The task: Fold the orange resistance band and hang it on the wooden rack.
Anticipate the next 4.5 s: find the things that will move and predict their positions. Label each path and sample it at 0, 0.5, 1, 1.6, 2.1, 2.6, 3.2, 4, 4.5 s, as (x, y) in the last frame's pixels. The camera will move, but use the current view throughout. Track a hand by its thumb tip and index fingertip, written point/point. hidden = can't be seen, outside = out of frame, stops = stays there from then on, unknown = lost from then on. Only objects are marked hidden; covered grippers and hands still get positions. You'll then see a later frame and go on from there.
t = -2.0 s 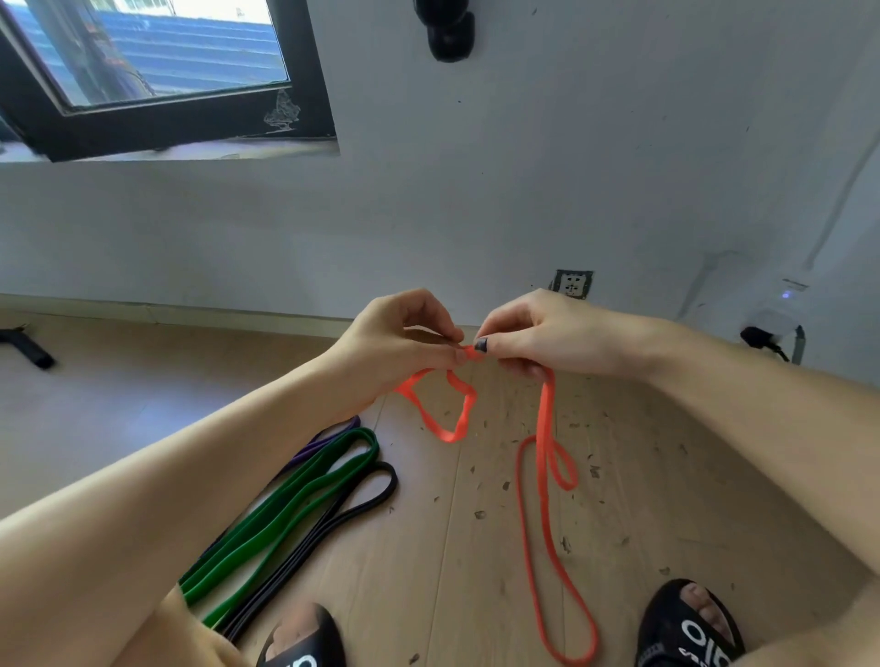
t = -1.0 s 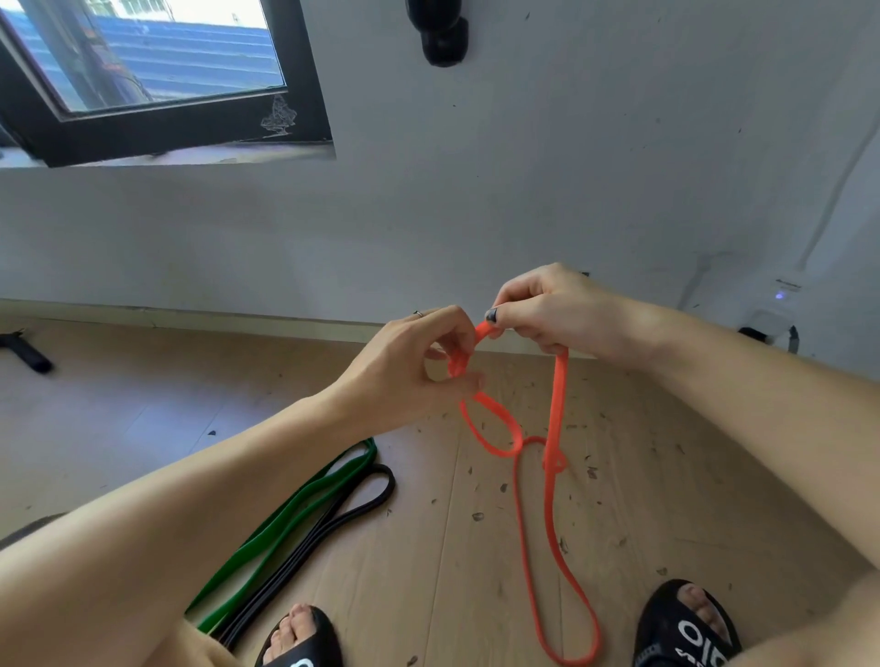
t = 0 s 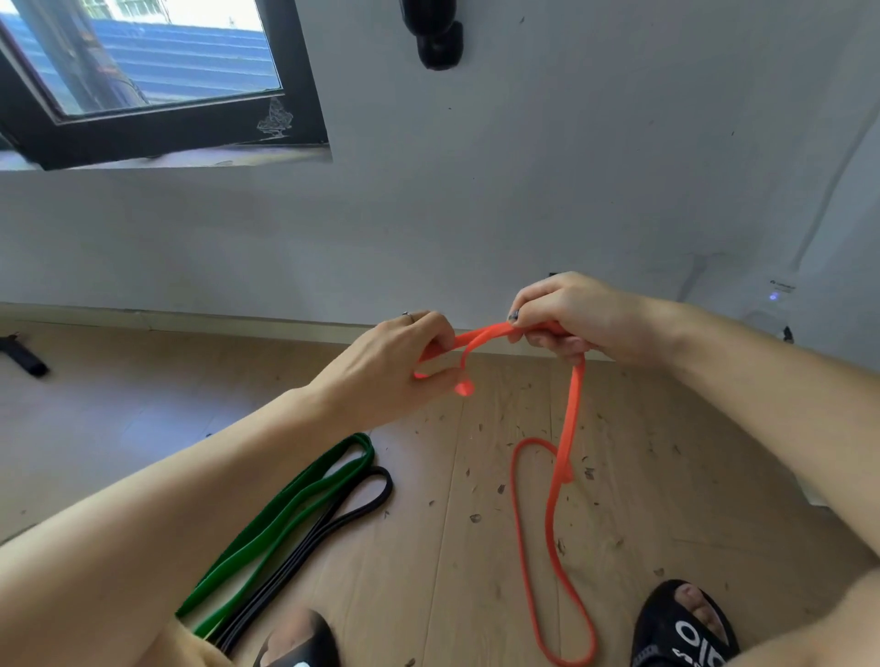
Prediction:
orange resistance band: (572, 406) (592, 403) (585, 407) (562, 406) (582, 396) (599, 401) (576, 402) (553, 416) (551, 415)
left hand: (465, 370)/(446, 352) (452, 358)/(450, 351) (436, 340)/(440, 337) (453, 359)/(445, 356) (420, 385)/(441, 390) (398, 388)/(408, 388) (386, 377)/(395, 373) (475, 372)/(480, 354) (422, 301)/(423, 316)
right hand: (517, 325)/(516, 346) (536, 320)/(536, 338) (529, 319)/(510, 332) (483, 325)/(484, 345) (515, 302)/(516, 319) (522, 311)/(524, 328) (502, 315)/(505, 334) (478, 347)/(487, 368) (523, 372)/(520, 370)

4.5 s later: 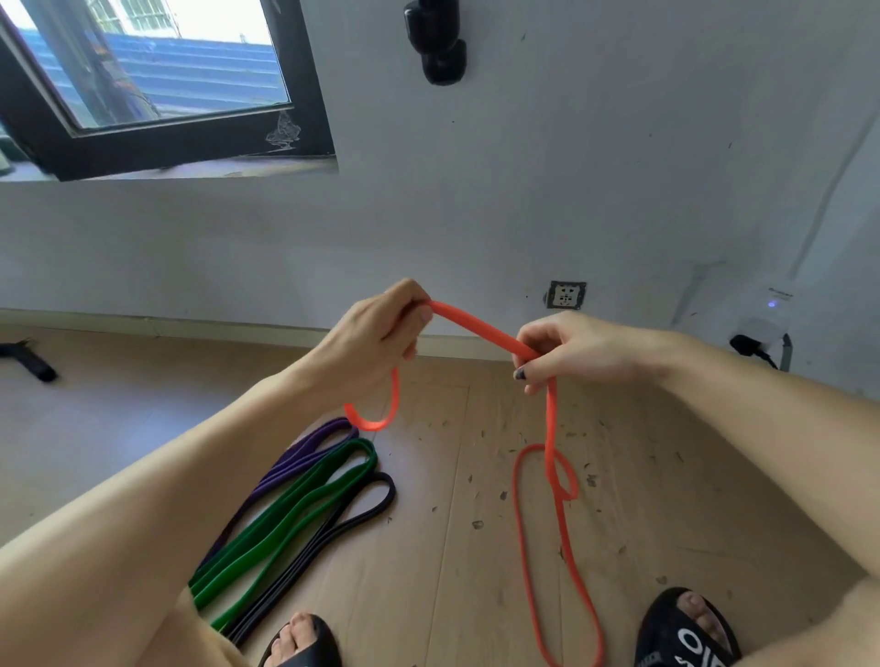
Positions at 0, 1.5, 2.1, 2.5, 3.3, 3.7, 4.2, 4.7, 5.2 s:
orange resistance band: (551, 419) (519, 321) (478, 330) (484, 328) (480, 332) (477, 315) (469, 312) (472, 406) (485, 406)
left hand: (426, 308)/(427, 322) (380, 419)/(371, 432) (462, 380)/(467, 363) (438, 326)/(434, 340) (433, 399)/(430, 403) (471, 361)/(470, 354) (474, 339)/(475, 345) (509, 363)/(513, 355) (516, 355)/(518, 355)
right hand: (525, 377)/(522, 376) (507, 336)/(504, 329) (471, 340)/(468, 339) (492, 369)/(504, 355) (490, 341)/(477, 313) (474, 333)/(459, 303) (468, 293)/(469, 295) (447, 281)/(458, 286) (452, 267)/(468, 271)

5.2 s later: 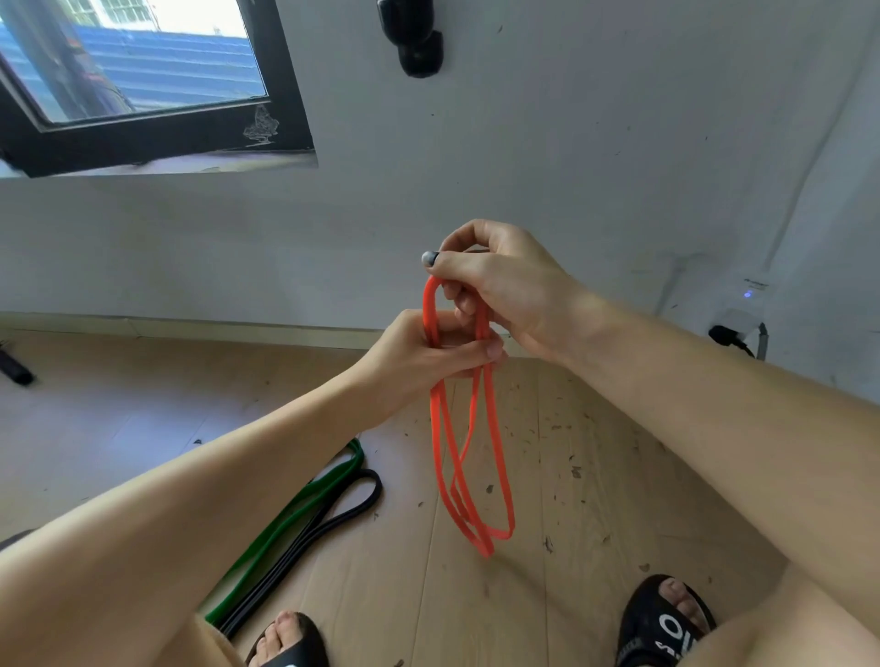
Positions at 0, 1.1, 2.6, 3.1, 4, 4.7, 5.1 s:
orange resistance band: (461, 399) (404, 376) (452, 352) (451, 346) (439, 383) (455, 344) (467, 343)
left hand: (491, 347)/(494, 348) (438, 339)/(440, 346) (459, 370)/(463, 379) (446, 369)/(458, 377) (451, 386)/(464, 402) (452, 399)/(454, 397) (450, 398)/(458, 391)
right hand: (424, 259)/(440, 263) (492, 278)/(494, 287) (447, 241)/(469, 281) (498, 231)/(518, 271) (407, 326)/(429, 371) (447, 289)/(472, 302) (473, 274)/(502, 292)

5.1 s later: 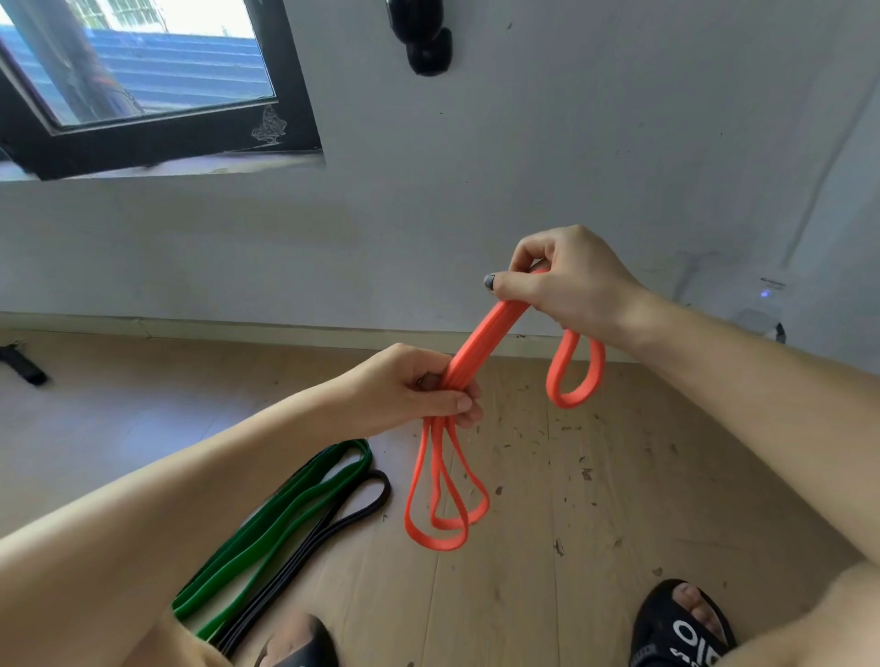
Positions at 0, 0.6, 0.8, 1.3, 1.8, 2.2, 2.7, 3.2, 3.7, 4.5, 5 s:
orange resistance band: (478, 347) (481, 350) (479, 351) (446, 378) (458, 359) (461, 347) (470, 338) (464, 331) (463, 293) outside outside
left hand: (462, 402)/(469, 395) (450, 386)/(459, 389) (457, 379)/(467, 385) (441, 393)/(447, 394) (433, 399)/(457, 382) (455, 389)/(456, 377) (450, 369)/(448, 379) (425, 345)/(423, 366) (429, 332)/(430, 356) (446, 9)/(451, 22) outside
right hand: (485, 277)/(514, 294) (521, 313)/(545, 341) (504, 322)/(512, 384) (431, 360)/(440, 364) (451, 340)/(465, 341) (454, 328)/(472, 332) (461, 315)/(485, 325) (477, 346)/(518, 357) (478, 288)/(488, 311) outside/(485, 22) outside

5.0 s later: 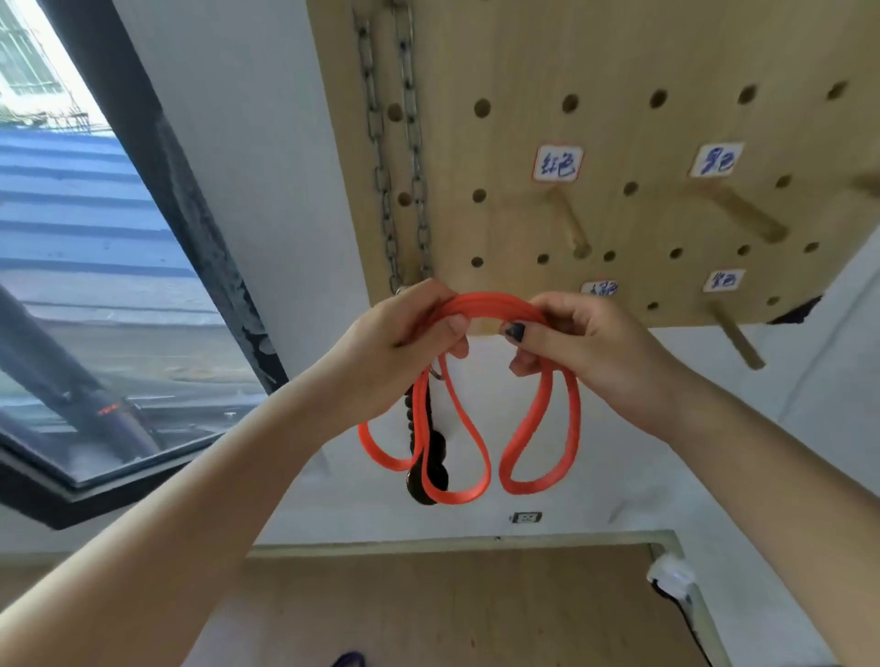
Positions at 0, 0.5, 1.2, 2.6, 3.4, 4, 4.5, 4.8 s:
orange resistance band: (484, 304) (554, 165) (563, 188) (556, 188) (574, 185) (574, 219) (569, 225) (569, 225)
left hand: (460, 318)/(465, 333) (514, 183)/(528, 191) (532, 199)/(533, 203) (531, 196)/(532, 191) (553, 178)/(551, 188) (539, 189)/(572, 178) (535, 201)/(568, 182) (540, 203)/(570, 183)
right hand: (510, 327)/(501, 331) (591, 181)/(578, 168) (585, 193)/(579, 188) (580, 200)/(577, 195) (582, 206)/(594, 187) (587, 316)/(619, 285) (591, 303)/(612, 299) (603, 289)/(619, 303)

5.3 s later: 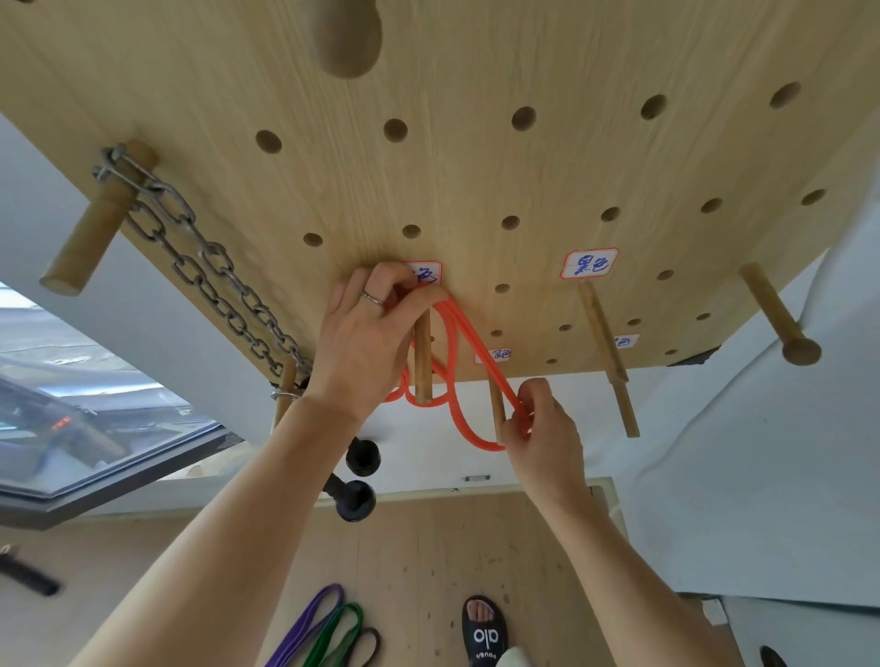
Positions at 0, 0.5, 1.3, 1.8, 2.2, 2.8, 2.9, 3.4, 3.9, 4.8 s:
orange resistance band: (451, 314) (449, 317) (449, 315) (446, 313) (447, 311) (424, 300) stops
left hand: (406, 308)/(436, 288) (405, 307)/(436, 288) (411, 305)/(436, 287) (407, 309)/(436, 287) (407, 308)/(435, 286) (412, 323)/(367, 316) (420, 330)/(373, 319) (406, 344)/(377, 327) (420, 346)/(373, 329) (366, 310)/(360, 310)
right hand: (500, 401)/(516, 404) (472, 448)/(480, 433) (477, 392)/(486, 367) (456, 368)/(479, 354) (440, 358)/(474, 349) (454, 357)/(471, 361) (453, 357)/(470, 361) (444, 357)/(465, 361) (435, 363)/(477, 354) (430, 328)/(466, 316)

